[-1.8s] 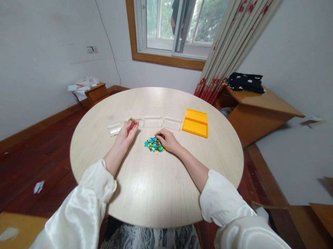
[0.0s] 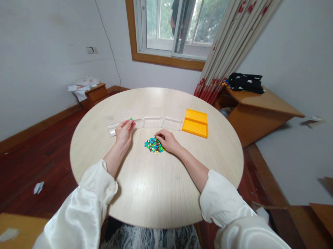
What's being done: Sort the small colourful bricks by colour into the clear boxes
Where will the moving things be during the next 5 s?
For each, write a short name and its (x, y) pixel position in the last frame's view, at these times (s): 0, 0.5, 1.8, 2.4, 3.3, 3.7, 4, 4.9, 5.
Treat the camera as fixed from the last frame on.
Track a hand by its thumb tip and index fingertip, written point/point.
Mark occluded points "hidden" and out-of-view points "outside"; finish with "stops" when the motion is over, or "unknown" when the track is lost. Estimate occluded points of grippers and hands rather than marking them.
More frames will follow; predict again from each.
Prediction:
small green brick: hidden hidden (157, 131) (155, 132) (141, 124) (136, 123) stops
left hand: (133, 120)/(130, 121) (131, 120)/(128, 118) (151, 130)/(157, 131) (155, 134)/(154, 133) (144, 124)/(139, 126) (138, 123)/(134, 124) (136, 124)/(134, 124) (135, 124)/(131, 125) (135, 124)/(131, 125)
right hand: (157, 137)/(154, 138) (157, 137)/(155, 137) (158, 133)/(158, 127) (157, 134)/(155, 129) (158, 138)/(154, 140) (159, 137)/(154, 139) stops

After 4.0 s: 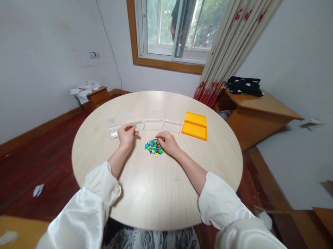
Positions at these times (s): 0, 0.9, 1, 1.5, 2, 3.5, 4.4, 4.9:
left hand: (136, 126)/(134, 126) (135, 127)/(132, 128) (135, 127)/(131, 128) (135, 127)/(131, 128) (137, 126)/(133, 127) (139, 128)/(137, 129) (147, 130)/(143, 131) (154, 136)/(153, 135)
right hand: (159, 139)/(154, 140) (160, 139)/(156, 139) (160, 139)/(156, 140) (159, 138)/(156, 138) (161, 134)/(157, 133) (162, 133)/(159, 131) (161, 133)/(159, 132) (157, 135)/(157, 135)

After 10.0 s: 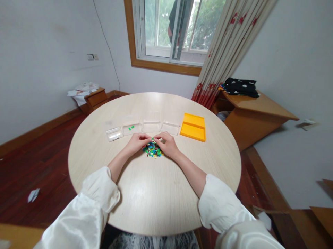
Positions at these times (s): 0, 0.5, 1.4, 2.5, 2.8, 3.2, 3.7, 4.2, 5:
tiny green brick: (152, 139) (153, 139) (141, 129) stops
left hand: (153, 140)/(152, 142) (153, 140)/(152, 142) (142, 129)/(141, 131) (132, 128)/(131, 130) (132, 128)/(131, 130) (131, 128)/(131, 131) (132, 128)/(132, 131) (132, 128)/(132, 130) (143, 130)/(141, 134)

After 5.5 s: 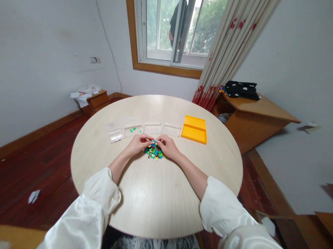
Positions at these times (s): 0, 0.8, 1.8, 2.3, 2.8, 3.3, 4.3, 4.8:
small blue brick: (153, 141) (152, 138) (141, 130) (147, 128) (148, 130) stops
left hand: (155, 144)/(154, 141) (154, 141)/(150, 140) (141, 131)/(141, 130) (146, 128)/(147, 129) (146, 130)/(147, 130) (146, 130)/(147, 130) (145, 131)/(146, 134) (152, 134)/(152, 137)
right hand: (155, 140)/(156, 145) (155, 140)/(154, 143) (156, 141)/(154, 144) (157, 142)/(154, 143) (156, 145)/(150, 145) (157, 144)/(151, 144) (158, 144)/(151, 145) (159, 142)/(150, 139)

